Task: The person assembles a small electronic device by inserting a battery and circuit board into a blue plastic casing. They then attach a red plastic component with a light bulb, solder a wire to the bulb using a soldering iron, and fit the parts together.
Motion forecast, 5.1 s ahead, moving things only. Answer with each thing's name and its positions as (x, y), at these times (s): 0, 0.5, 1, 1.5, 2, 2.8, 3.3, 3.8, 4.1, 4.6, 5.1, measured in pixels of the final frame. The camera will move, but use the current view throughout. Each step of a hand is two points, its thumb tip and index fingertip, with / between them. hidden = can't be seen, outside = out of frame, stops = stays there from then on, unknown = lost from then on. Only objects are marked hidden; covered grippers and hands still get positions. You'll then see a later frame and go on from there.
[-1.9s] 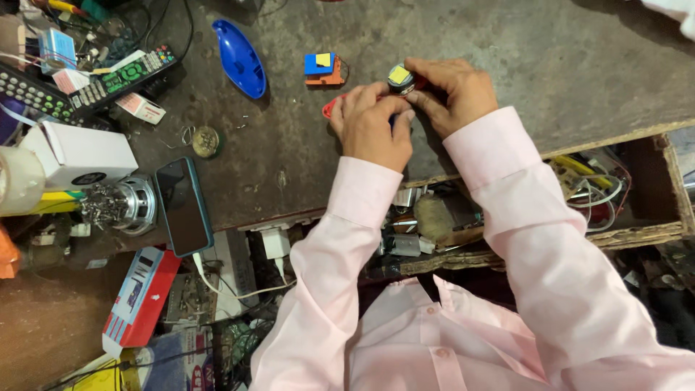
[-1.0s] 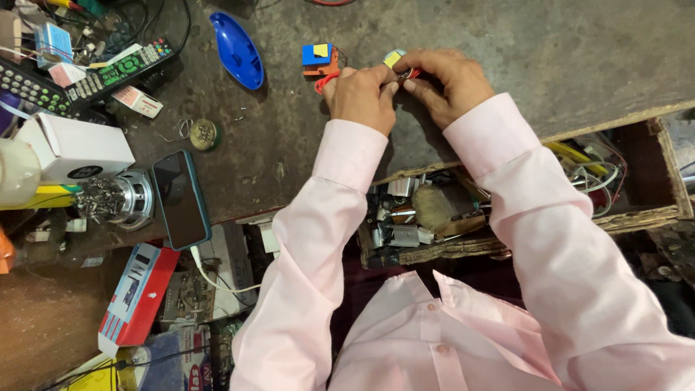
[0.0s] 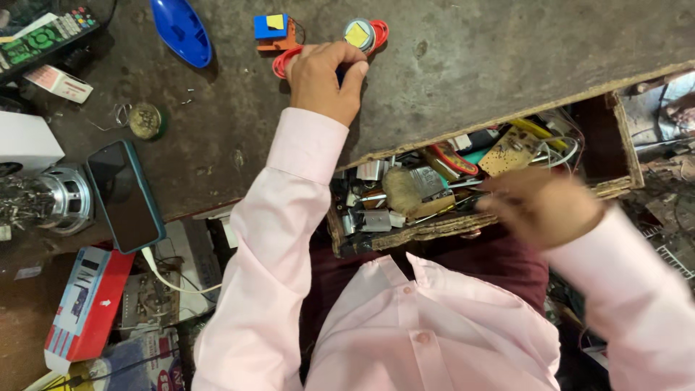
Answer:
red plastic piece with round yellow-topped bulb: (356, 39) (355, 40) (323, 21) (347, 20) (338, 31) (327, 23) (328, 23) (331, 22) (328, 21) (325, 21) (324, 26)
blue casing half with circuit board: (341, 74) (341, 74) (320, 117) (361, 73) hidden hidden hidden hidden hidden hidden hidden
red and yellow wire stripper: (451, 161) (464, 173) (438, 168) (516, 184) (596, 144) (415, 52) (412, 44) (407, 46) (405, 45) (409, 49) (465, 33)
wooden drawer full of tools: (478, 176) (485, 190) (487, 197) stops
left hand: (362, 67)/(358, 63) (362, 82)/(356, 66) (348, 150)/(291, 102) (384, 69)/(354, 60) (377, 61)/(362, 63) (362, 43)/(361, 36) (355, 41)/(359, 36) (358, 40)/(362, 36) stops
right hand: (486, 201)/(483, 183) (459, 205)/(470, 190) (444, 192)/(453, 172) (551, 191)/(529, 184) (628, 161)/(590, 113) (424, 84)/(423, 8) (417, 72)/(417, 4) (413, 73)/(411, 7) (411, 73)/(411, 15) (421, 75)/(414, 66) (459, 59)/(491, 1)

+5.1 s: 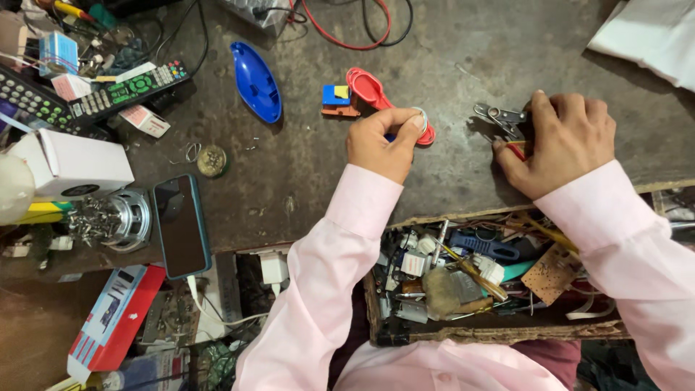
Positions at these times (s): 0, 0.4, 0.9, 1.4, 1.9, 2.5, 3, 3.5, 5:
red plastic piece with round yellow-topped bulb: (386, 103) (383, 103) (390, 114) (393, 117) (391, 110) (390, 119) (409, 123) (412, 116) (387, 114)
red and yellow wire stripper: (510, 125) (524, 137) stops
small round flux tin: (212, 161) (212, 161) (212, 161) (212, 161) (212, 161) (230, 144) (380, 121) (388, 128) (283, 168)
left hand: (419, 119)/(418, 115) (413, 122)/(405, 106) (410, 131)/(374, 81) (170, 157)/(96, 134) (239, 165)/(152, 132) (254, 150)/(163, 116) (386, 136)/(345, 70) (387, 142)/(362, 85) (306, 171)/(216, 139)
right hand: (502, 145)/(537, 102) (448, 137)/(457, 124) (425, 127)/(421, 122) (430, 111)/(430, 115) (429, 121)/(429, 109) (429, 130)/(427, 116) (419, 135)/(447, 110) (414, 130)/(444, 107) (418, 139)/(448, 119)

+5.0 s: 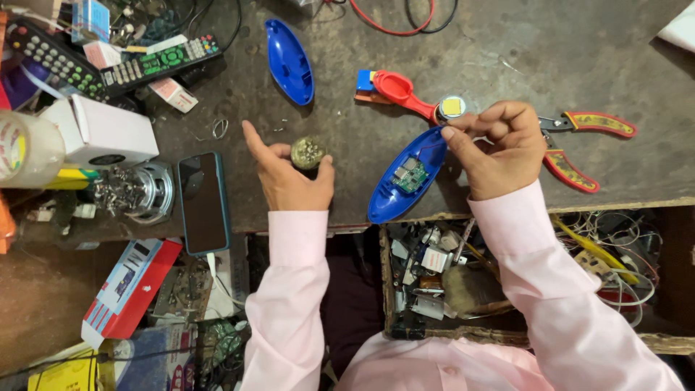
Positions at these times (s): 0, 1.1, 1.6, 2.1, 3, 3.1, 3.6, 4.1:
red plastic piece with round yellow-topped bulb: (421, 105) (422, 109) (432, 128) (432, 105) (448, 104) (446, 105) (448, 109) (430, 104)
yellow soldering iron: hidden hidden hidden hidden hidden hidden (647, 323) (603, 256)
wooden drawer full of tools: (538, 279) (538, 279) (531, 286) (555, 242) (551, 234) stops
left hand: (330, 157)/(244, 117) (432, 130)/(428, 127) (438, 145)/(432, 138) (442, 129)/(440, 123) (445, 128)/(442, 123) (444, 128)/(441, 123) (447, 127)/(447, 123) (451, 136)/(456, 129)
right hand: (451, 133)/(486, 115) (519, 274)/(534, 274) (525, 358)/(545, 361) (537, 261)/(547, 265) (501, 226)/(492, 222) (507, 239)/(495, 235) (617, 356)/(603, 331) (625, 315)/(633, 266)

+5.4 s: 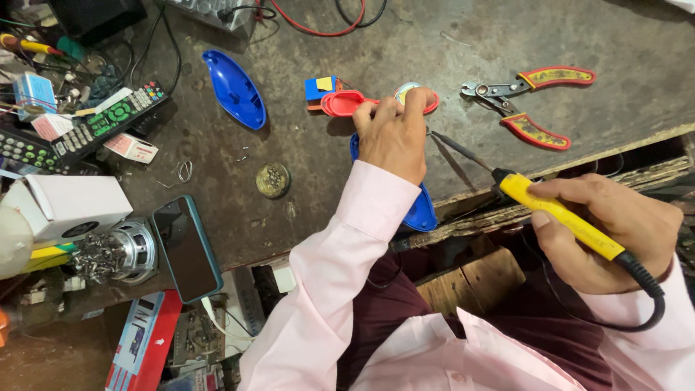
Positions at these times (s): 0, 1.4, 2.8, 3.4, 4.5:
red plastic piece with round yellow-topped bulb: (375, 103) (373, 105) (397, 99) (394, 97) (401, 93)
yellow soldering iron: (527, 193) (605, 161) (437, 68) (459, 86) (512, 200)
left hand: (411, 130)/(431, 102) (423, 137)/(431, 109) (403, 126)/(398, 120) (397, 127)/(393, 121) (396, 116)/(393, 115)
right hand: (544, 212)/(548, 191) (655, 188)/(645, 168) (425, 116)/(424, 97) (448, 144)/(448, 121) (521, 222)/(533, 205)

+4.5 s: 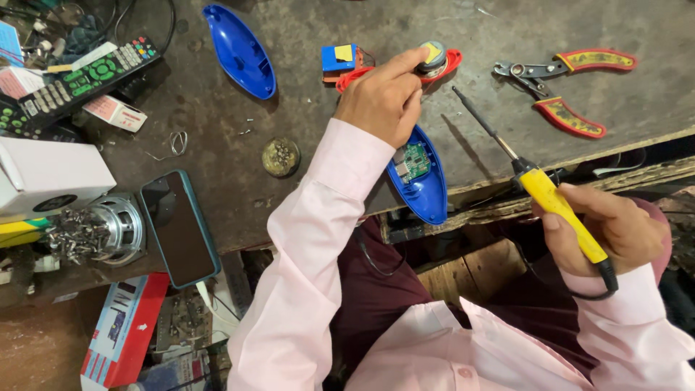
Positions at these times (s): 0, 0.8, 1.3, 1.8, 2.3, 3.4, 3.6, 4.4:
yellow soldering iron: (540, 187) (520, 169) (512, 164) (514, 161) (518, 157) (520, 158) (519, 158) (509, 157)
right hand: (548, 210)/(563, 193) (531, 191)/(542, 170) (526, 185)/(535, 165) (526, 182)/(534, 161) (531, 180)/(541, 162) (536, 180)/(544, 164) (534, 180)/(542, 164) (523, 182)/(530, 163)

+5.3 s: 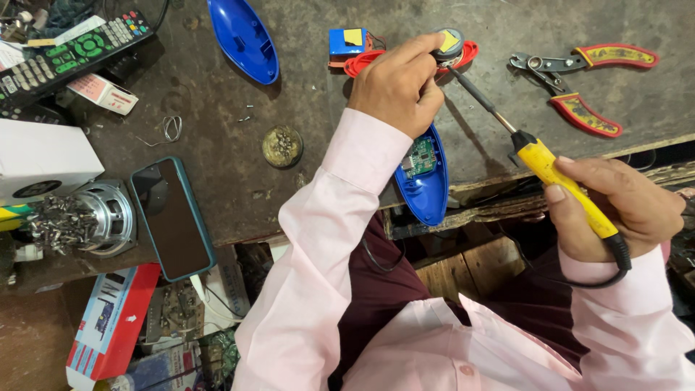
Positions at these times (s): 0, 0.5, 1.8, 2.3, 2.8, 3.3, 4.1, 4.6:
yellow soldering iron: (536, 160) (529, 155) (539, 158) (529, 157) (522, 163) (532, 154) (549, 155) (570, 166)
right hand: (553, 180)/(565, 166) (543, 179)/(554, 160) (556, 182)/(566, 167) (546, 180)/(558, 164) (532, 188)/(542, 166) (548, 178)/(556, 166) (573, 178)/(573, 164) (593, 195)/(600, 185)

